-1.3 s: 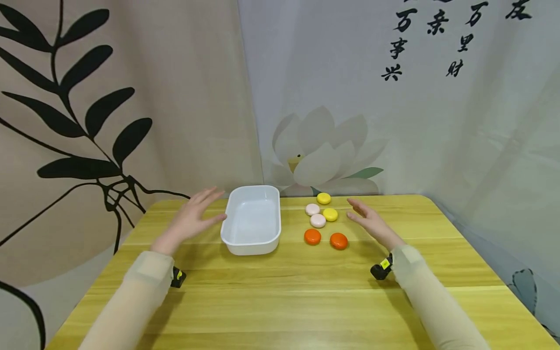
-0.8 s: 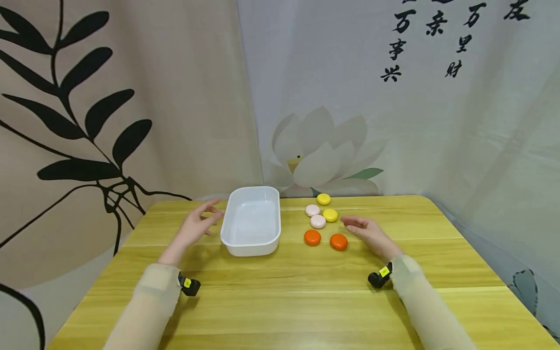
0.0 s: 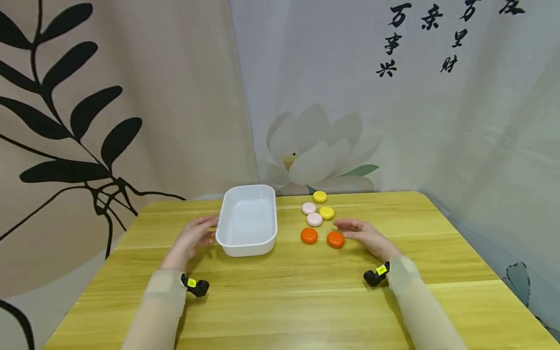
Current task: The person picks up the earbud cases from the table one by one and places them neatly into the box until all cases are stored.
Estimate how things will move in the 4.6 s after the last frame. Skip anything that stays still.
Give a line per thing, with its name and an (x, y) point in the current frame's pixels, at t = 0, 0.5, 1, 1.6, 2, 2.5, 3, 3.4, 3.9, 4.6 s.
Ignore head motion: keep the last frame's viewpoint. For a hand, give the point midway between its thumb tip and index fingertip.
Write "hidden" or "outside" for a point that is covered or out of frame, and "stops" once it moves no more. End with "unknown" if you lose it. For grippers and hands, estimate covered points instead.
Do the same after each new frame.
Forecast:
orange round earbud case: (335, 239) (335, 239) (336, 240) (335, 240) (336, 240) (337, 234) (335, 227) (335, 224) (334, 215) (332, 207)
right hand: (333, 228) (331, 233) (327, 238) (327, 240) (327, 239) (329, 231) (327, 226) (327, 221) (327, 211) (324, 205)

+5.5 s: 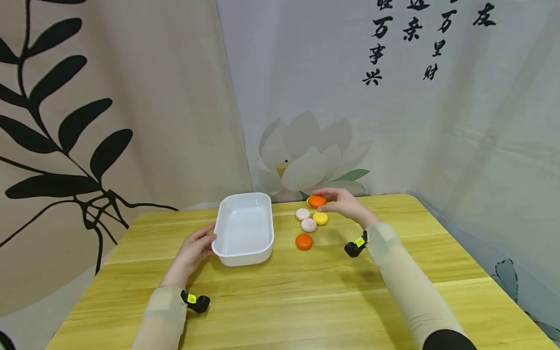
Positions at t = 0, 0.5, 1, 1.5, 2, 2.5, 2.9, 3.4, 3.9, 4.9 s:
orange round earbud case: (317, 201) (311, 198) (306, 196) (299, 194) (292, 191) (287, 189) (280, 187) (275, 188) (272, 190) (256, 187)
right hand: (311, 201) (303, 198) (299, 196) (292, 194) (285, 191) (280, 190) (273, 187) (267, 188) (264, 190) (248, 188)

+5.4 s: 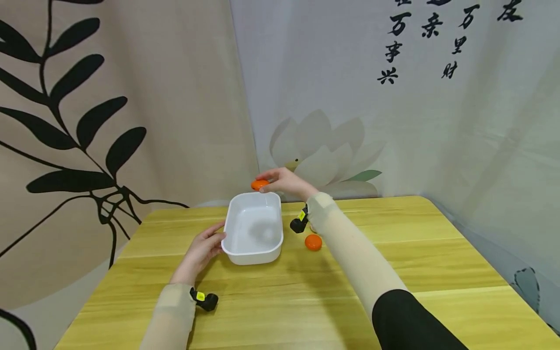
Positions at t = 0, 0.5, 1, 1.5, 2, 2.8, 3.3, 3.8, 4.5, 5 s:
orange round earbud case: (260, 185) (255, 188) (256, 187) (253, 191) (251, 195) (252, 200) (251, 203) (248, 211) (247, 224) (249, 224)
right hand: (253, 185) (247, 188) (249, 186) (245, 190) (243, 195) (244, 199) (244, 203) (240, 211) (244, 218) (243, 209)

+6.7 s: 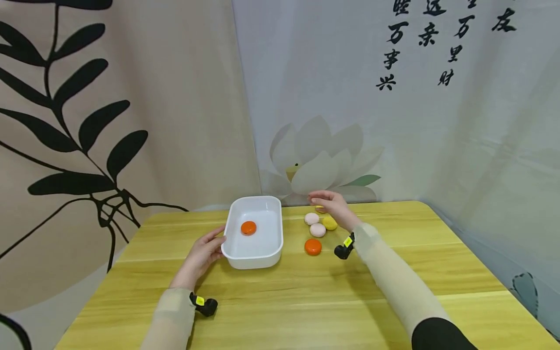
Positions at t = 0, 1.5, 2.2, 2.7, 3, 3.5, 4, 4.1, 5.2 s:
right hand: (305, 197) (328, 214) (326, 218) (324, 220) (323, 221) (322, 221) (321, 221) (322, 220) (324, 211)

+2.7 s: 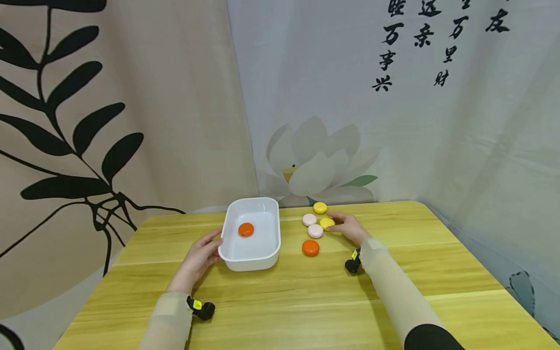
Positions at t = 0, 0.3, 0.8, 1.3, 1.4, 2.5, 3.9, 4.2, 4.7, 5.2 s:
yellow round earbud case: (327, 224) (328, 224) (328, 224) (328, 224) (327, 223) (329, 213) (334, 208) (333, 204) (332, 198) (330, 195)
right hand: (321, 220) (321, 222) (320, 222) (319, 221) (320, 221) (321, 212) (325, 205) (325, 202) (324, 196) (322, 193)

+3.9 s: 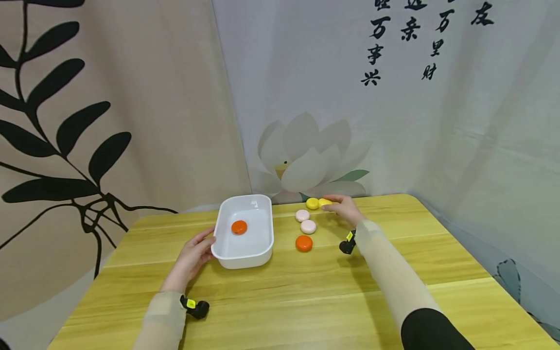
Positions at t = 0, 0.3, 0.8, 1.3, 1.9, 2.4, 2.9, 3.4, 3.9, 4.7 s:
yellow round earbud case: (326, 203) (325, 199) (323, 194) (321, 191) (314, 190) (308, 187) (304, 187) (299, 183) (293, 183) (284, 185)
right hand: (317, 201) (317, 198) (315, 192) (313, 189) (306, 188) (301, 186) (297, 186) (292, 183) (287, 182) (277, 184)

